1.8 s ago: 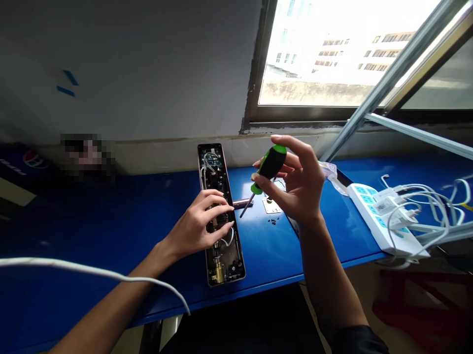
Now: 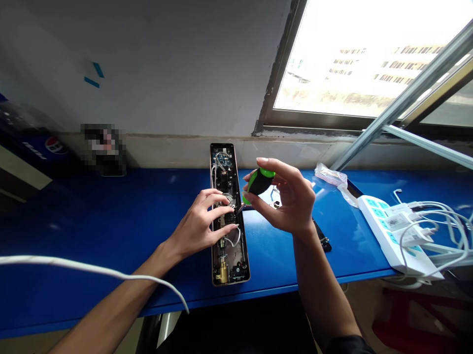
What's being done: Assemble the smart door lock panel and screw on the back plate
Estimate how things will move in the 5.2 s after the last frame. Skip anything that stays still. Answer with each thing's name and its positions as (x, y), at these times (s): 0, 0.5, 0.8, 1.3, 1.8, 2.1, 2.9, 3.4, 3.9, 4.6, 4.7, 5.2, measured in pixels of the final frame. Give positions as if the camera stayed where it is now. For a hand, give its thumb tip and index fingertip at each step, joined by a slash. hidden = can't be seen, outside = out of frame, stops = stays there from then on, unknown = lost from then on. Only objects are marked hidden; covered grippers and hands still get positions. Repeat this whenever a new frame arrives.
green and black screwdriver: (256, 187) (251, 187) (254, 189) (251, 189) (255, 193) (249, 192) (249, 190) (296, 182) (290, 186) (285, 173) (278, 170) (261, 172)
left hand: (234, 225)/(236, 212) (233, 224)/(236, 211) (227, 215)/(232, 210) (225, 213)/(231, 209) (226, 214)/(232, 210) (226, 214)/(231, 210) (225, 214)/(231, 209) (256, 220)/(262, 214) (279, 229)/(272, 229) (244, 221)/(245, 219) (237, 219)/(239, 219) (221, 222)/(226, 221)
right hand: (250, 196)/(259, 163) (259, 188)/(251, 159) (264, 186)/(255, 166) (260, 188)/(257, 164) (252, 198)/(255, 170) (254, 193)/(254, 166) (244, 201)/(246, 168) (284, 178)/(293, 158) (281, 178)/(284, 166) (279, 159)/(293, 145) (270, 156)/(286, 142) (255, 161)/(272, 148)

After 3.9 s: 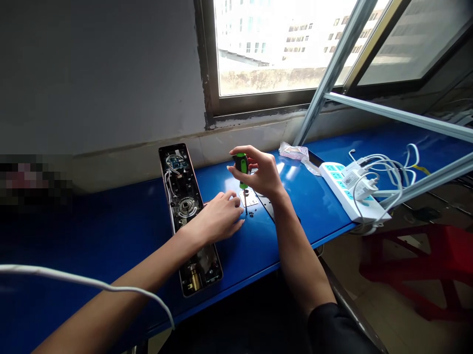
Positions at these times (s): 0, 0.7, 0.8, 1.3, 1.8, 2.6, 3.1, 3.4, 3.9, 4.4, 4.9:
green and black screwdriver: (242, 175) (208, 167) (197, 166) (175, 175) (157, 176) (84, 208) (74, 208) (85, 203) (80, 205) (76, 212) (74, 210)
left hand: (246, 219)/(241, 220) (204, 223)/(206, 221) (195, 223)/(198, 223) (180, 231)/(185, 229) (179, 225)/(176, 225) (167, 225)/(175, 218) stops
right hand: (231, 169)/(231, 156) (204, 153)/(213, 135) (193, 153)/(202, 134) (179, 162)/(191, 143) (170, 189)/(177, 125) (142, 188)/(88, 167) (140, 205)/(95, 179) (140, 205)/(95, 175) (141, 188)/(76, 169) (138, 216)/(83, 188) (132, 195)/(79, 174)

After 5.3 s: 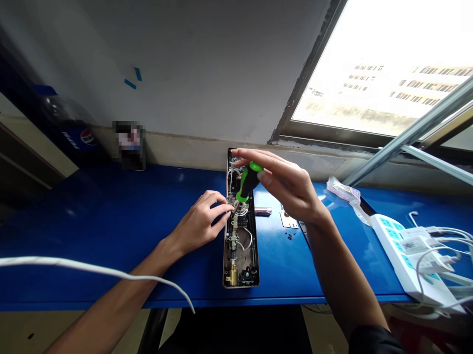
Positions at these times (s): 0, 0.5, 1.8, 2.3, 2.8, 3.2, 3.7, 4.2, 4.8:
green and black screwdriver: (248, 183) (248, 188) (285, 195) (266, 234) stops
small square metal plate: (289, 220) (289, 220) (289, 220) (289, 220) (288, 217) (282, 217) (256, 214) (239, 212) (241, 214)
left hand: (229, 214)/(234, 210) (229, 214)/(235, 211) (245, 215)/(255, 211) (267, 209)/(270, 210) (273, 215)/(274, 218) (278, 219)/(277, 222) (233, 194)/(244, 189) (226, 198)/(236, 194) (232, 203)/(241, 200)
right hand: (260, 180)/(240, 154) (248, 194)/(238, 168) (282, 203)/(288, 188) (278, 231)/(260, 229) (295, 215)/(284, 211) (289, 213)/(282, 211) (260, 208)/(258, 200) (240, 209)/(236, 201) (240, 209)/(237, 203)

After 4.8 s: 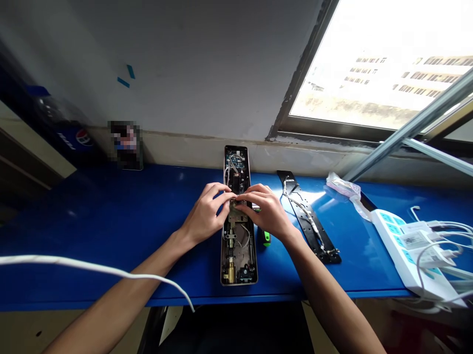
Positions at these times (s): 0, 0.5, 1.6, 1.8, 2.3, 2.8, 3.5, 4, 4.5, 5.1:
white connector cable: (305, 213) (305, 213) (303, 202) (265, 193) (278, 187) (272, 179) (266, 188) (266, 191) (265, 191) (259, 192)
left hand: (229, 201)/(238, 198) (237, 199)/(247, 196) (254, 164)/(258, 159) (243, 152)/(249, 150) (248, 155)/(252, 154) (236, 164)/(235, 145) (236, 165)/(235, 147) (237, 163)/(238, 146) (238, 163)/(239, 145) (236, 162)/(237, 141)
right hand: (237, 207)/(234, 201) (265, 195)/(261, 192) (281, 167)/(278, 154) (274, 145)/(266, 139) (242, 163)/(240, 154) (248, 161)/(245, 159) (250, 163)/(243, 163) (251, 166)/(244, 163) (250, 168)/(246, 164) (248, 168)/(243, 159)

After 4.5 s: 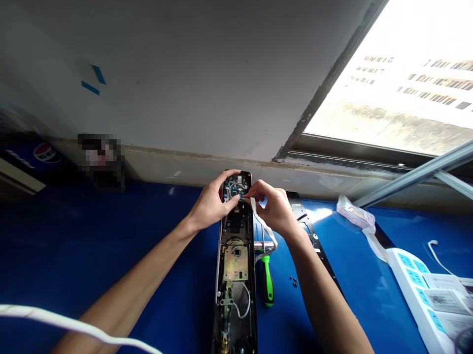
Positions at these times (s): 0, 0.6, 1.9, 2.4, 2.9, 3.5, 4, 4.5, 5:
white connector cable: (272, 236) (268, 241) (265, 253) (275, 228) (250, 201) (286, 265) (267, 249) (277, 264) (278, 275)
long black back plate: (312, 239) (312, 239) (336, 257) (314, 237) (298, 240) (262, 249) (259, 265) (263, 280) (257, 293)
left hand: (240, 197)/(242, 173) (237, 196)/(240, 169) (292, 260)/(283, 265) (256, 215)/(248, 219) (218, 190)/(223, 193) (233, 191)/(248, 195) (206, 193)/(228, 195) (245, 229)/(234, 220) (242, 218)/(240, 214)
right hand: (254, 202)/(250, 199) (253, 206)/(247, 194) (319, 234)/(317, 234) (294, 203)/(293, 211) (284, 206)/(284, 216) (257, 211)/(256, 223) (256, 214)/(253, 224) (261, 223)/(257, 231) (255, 232)/(247, 220)

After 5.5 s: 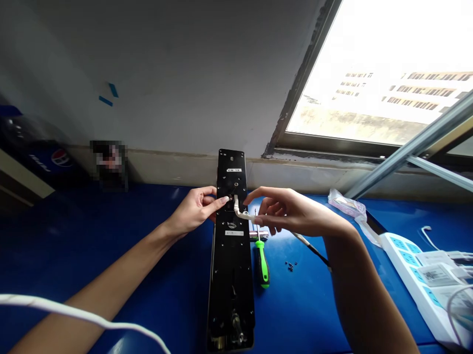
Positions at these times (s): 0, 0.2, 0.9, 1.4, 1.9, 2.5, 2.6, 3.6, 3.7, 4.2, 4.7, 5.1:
white connector cable: (288, 230) (255, 222) (278, 204) (275, 203) (276, 199) (277, 198) (278, 197) (276, 200) (279, 199) (250, 207) (243, 207) (244, 214)
long black back plate: (233, 243) (233, 245) (231, 255) (228, 253) (230, 253) (233, 254) (233, 254) (229, 253) stops
left hand: (234, 201)/(231, 201) (235, 204)/(230, 207) (229, 217)/(211, 213) (229, 213)/(212, 208) (228, 214)/(213, 211) (228, 209)/(211, 207) (227, 210)/(210, 207) (227, 210)/(216, 201) (227, 211)/(216, 200) (234, 204)/(237, 197) (234, 200)/(238, 200) (232, 200)/(237, 200)
right hand: (255, 221)/(246, 209) (250, 227)/(236, 224) (230, 200)/(227, 200) (233, 200)/(230, 199) (233, 200)/(230, 199) (233, 200)/(230, 200) (233, 200)/(230, 200) (232, 202)/(232, 197) (233, 203)/(233, 197) (240, 218)/(237, 217) (239, 209)/(240, 211) (233, 217)/(232, 224)

